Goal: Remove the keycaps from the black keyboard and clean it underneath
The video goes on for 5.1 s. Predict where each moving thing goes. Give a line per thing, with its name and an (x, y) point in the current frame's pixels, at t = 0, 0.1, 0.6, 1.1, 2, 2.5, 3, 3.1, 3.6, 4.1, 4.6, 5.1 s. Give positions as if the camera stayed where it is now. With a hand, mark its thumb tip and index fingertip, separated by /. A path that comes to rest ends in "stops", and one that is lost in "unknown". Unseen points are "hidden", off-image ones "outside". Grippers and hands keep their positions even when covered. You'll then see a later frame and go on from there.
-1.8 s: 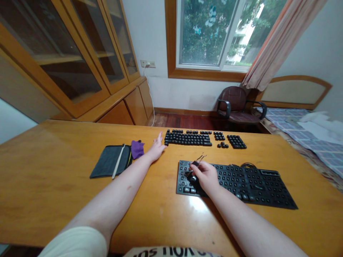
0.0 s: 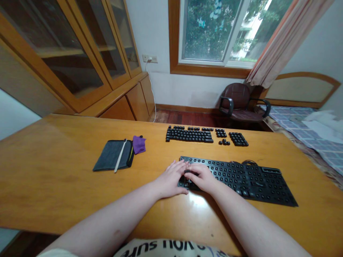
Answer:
wire keycap puller with black handle: (186, 172) (186, 172) (186, 176) (190, 182) (185, 175) (186, 174) (195, 160) (195, 161) stops
small black keycap: (187, 184) (187, 184) hidden hidden hidden hidden (185, 172) (184, 171) stops
left hand: (187, 195)/(191, 164) (187, 195)/(191, 164) (187, 197)/(191, 164) (187, 196)/(190, 165) (186, 195)/(190, 164) (186, 194)/(190, 164) (189, 185)/(190, 165) (188, 178)/(188, 167) (186, 173)/(190, 170) stops
right hand: (185, 174)/(181, 175) (185, 175)/(182, 176) (184, 180)/(183, 183) (188, 188)/(185, 188) (185, 178)/(185, 181) (186, 176)/(185, 180) (191, 164)/(188, 166) stops

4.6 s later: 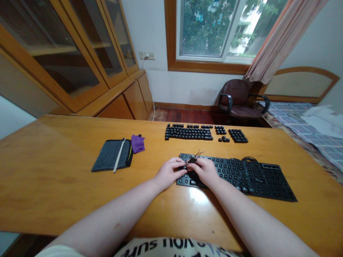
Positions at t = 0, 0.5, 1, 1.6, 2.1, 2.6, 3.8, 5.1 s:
small black keycap: (184, 167) (185, 167) (184, 165) (179, 161) (176, 158) (170, 154) (172, 140) (170, 138)
left hand: (186, 171)/(188, 167) (186, 171)/(188, 164) (185, 174)/(188, 159) (186, 173)/(190, 168) (177, 161)/(178, 157) (171, 158)/(170, 152) (173, 141)/(174, 140) (171, 141)/(171, 137)

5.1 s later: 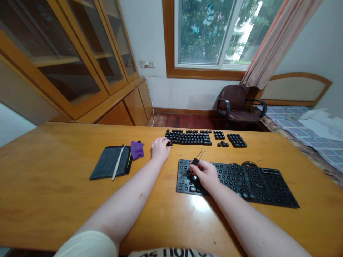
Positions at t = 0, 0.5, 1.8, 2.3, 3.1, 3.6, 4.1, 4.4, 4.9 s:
wire keycap puller with black handle: (195, 163) (198, 161) (198, 180) (193, 179) (205, 169) (202, 171) stops
small black keycap: (192, 189) (192, 189) (192, 189) (192, 185) (192, 180) (190, 178) (189, 179) (190, 178) (190, 176)
left hand: (170, 146)/(170, 143) (172, 148)/(176, 147) (191, 195)/(192, 165) (193, 191)/(191, 165) (194, 186)/(192, 166) (191, 181)/(193, 176) (194, 185)/(193, 174) (192, 182)/(193, 175) (190, 178)/(193, 172)
right hand: (191, 165)/(191, 170) (194, 163)/(193, 160) (193, 188)/(190, 188) (191, 183)/(190, 184) (202, 170)/(196, 172) (198, 173)/(193, 176) (196, 174)/(194, 178) stops

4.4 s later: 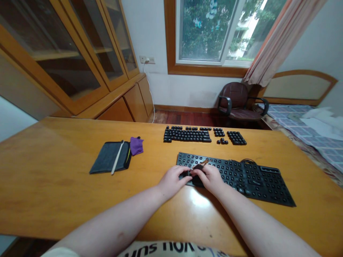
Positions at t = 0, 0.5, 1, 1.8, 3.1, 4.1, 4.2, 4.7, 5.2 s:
small black keycap: (188, 173) (188, 171) (189, 172) (190, 173) hidden hidden hidden hidden (176, 144)
left hand: (190, 178)/(191, 171) (188, 174)/(191, 168) (189, 178)/(192, 166) (188, 176)/(193, 172) (189, 184)/(193, 188) (170, 162)/(173, 161) (172, 154)/(174, 152) (177, 149)/(180, 149) (176, 146)/(179, 143)
right hand: (195, 169)/(192, 175) (194, 170)/(190, 174) (197, 167)/(193, 172) (196, 166)/(195, 169) stops

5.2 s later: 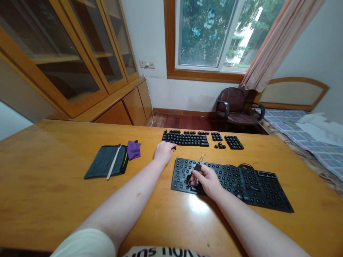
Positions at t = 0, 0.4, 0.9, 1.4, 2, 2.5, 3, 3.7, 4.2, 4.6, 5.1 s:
black keyboard: (231, 184) (231, 184) (231, 184) (231, 184) (231, 184) (231, 184) (231, 184) (232, 185) (223, 185) (220, 184) (220, 184)
wire keycap puller with black handle: (198, 168) (198, 168) (198, 168) (198, 167) (198, 168) (198, 168) (198, 168) (205, 165) (208, 163) (209, 161) (209, 161)
left hand: (174, 150)/(177, 147) (173, 148)/(176, 145) (172, 146)/(174, 145) (171, 147)/(172, 145) (161, 141)/(163, 136) (171, 146)/(171, 141) (173, 145)/(173, 144) (193, 199)/(193, 171) (179, 195)/(184, 175) (200, 199)/(201, 191) (200, 198)/(201, 192)
right hand: (193, 171)/(194, 174) (193, 171)/(194, 175) (193, 171)/(194, 175) (193, 171)/(194, 175) (193, 171)/(194, 175) (193, 170)/(194, 175) (193, 171)/(193, 175) (201, 167)/(199, 164) (204, 163)/(205, 167) (205, 158)/(207, 163) (206, 158)/(208, 164)

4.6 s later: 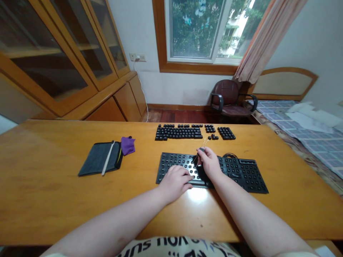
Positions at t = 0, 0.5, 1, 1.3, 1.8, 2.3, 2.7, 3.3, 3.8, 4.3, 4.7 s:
wire keycap puller with black handle: (201, 151) (201, 151) (202, 151) (198, 154) (181, 165) (176, 172) (178, 171) (182, 173) (192, 165) (195, 167) (196, 164)
long black spacebar keycap: (194, 183) (194, 183) (194, 183) (194, 183) (194, 183) (194, 183) (194, 183) (182, 182) (185, 178) stops
left hand: (193, 187)/(195, 179) (194, 186)/(194, 181) (193, 184)/(193, 180) (188, 196)/(189, 172) (180, 192)/(178, 158) stops
right hand: (198, 149)/(200, 154) (198, 149)/(200, 154) (198, 149)/(200, 155) (195, 154)/(195, 157) (179, 166)/(181, 169) (174, 175)/(173, 177) (177, 175)/(175, 177) (179, 178)/(177, 179) (189, 166)/(184, 168) (194, 169)/(188, 170) (194, 167)/(189, 169)

